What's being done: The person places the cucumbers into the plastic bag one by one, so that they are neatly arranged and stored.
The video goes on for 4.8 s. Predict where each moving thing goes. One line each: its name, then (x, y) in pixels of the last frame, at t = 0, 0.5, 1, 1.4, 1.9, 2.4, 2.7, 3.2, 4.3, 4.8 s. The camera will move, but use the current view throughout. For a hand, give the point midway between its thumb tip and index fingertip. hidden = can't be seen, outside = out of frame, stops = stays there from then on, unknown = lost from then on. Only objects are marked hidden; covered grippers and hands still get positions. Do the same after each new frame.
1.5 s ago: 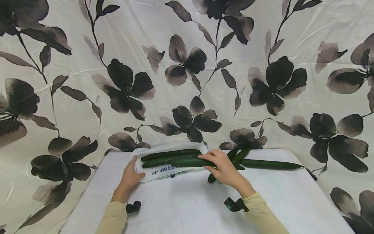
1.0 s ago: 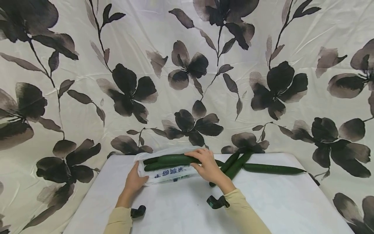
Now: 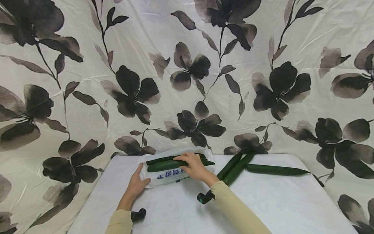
dark green cucumber: (181, 164) (176, 163) (176, 165) (176, 165) (176, 167) (176, 167) (176, 169) stops
right hand: (171, 162) (165, 161) (165, 163) (167, 164) (167, 165) (167, 167) stops

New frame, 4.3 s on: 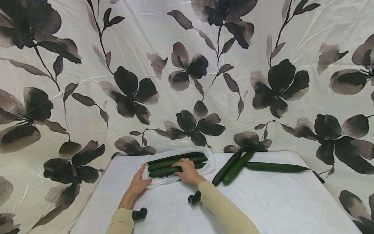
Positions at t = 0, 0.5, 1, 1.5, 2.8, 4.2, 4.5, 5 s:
left hand: (143, 171) (143, 171) (143, 171) (143, 171) (141, 169) (140, 164) stops
right hand: (168, 169) (168, 169) (173, 168) (181, 168) (210, 165) (255, 157) (257, 160) (258, 166)

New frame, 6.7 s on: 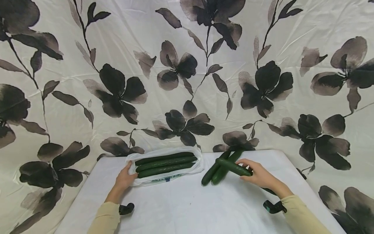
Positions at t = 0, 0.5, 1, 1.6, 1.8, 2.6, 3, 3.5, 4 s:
dark green cucumber with pointed tip: (248, 174) (235, 173) (225, 171) (207, 165) (201, 161) (187, 159) (184, 158) (181, 158) (176, 159)
right hand: (231, 170) (219, 172) (209, 172) (194, 165) (189, 162) (175, 159) (172, 159) (168, 158) (164, 160)

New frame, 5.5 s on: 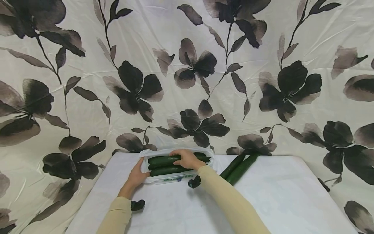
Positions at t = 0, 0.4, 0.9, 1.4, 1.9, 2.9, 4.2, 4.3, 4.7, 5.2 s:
right hand: (166, 159) (165, 157) (165, 156) (165, 155) (167, 155) (182, 154) (214, 165) (219, 165) (232, 162) (238, 164)

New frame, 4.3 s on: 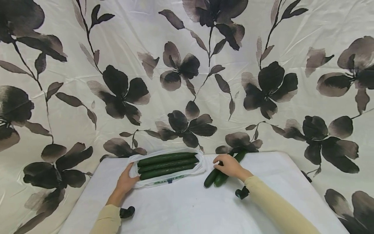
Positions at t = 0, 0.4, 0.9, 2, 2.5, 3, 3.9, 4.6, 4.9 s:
thick green cucumber: (229, 169) (229, 169) (229, 169) (230, 187) (226, 195) (217, 192) (189, 175) (175, 166) (172, 165)
right hand: (208, 164) (221, 161) (227, 162) (219, 183) (215, 193) (206, 190) (181, 176) (167, 165) (164, 164)

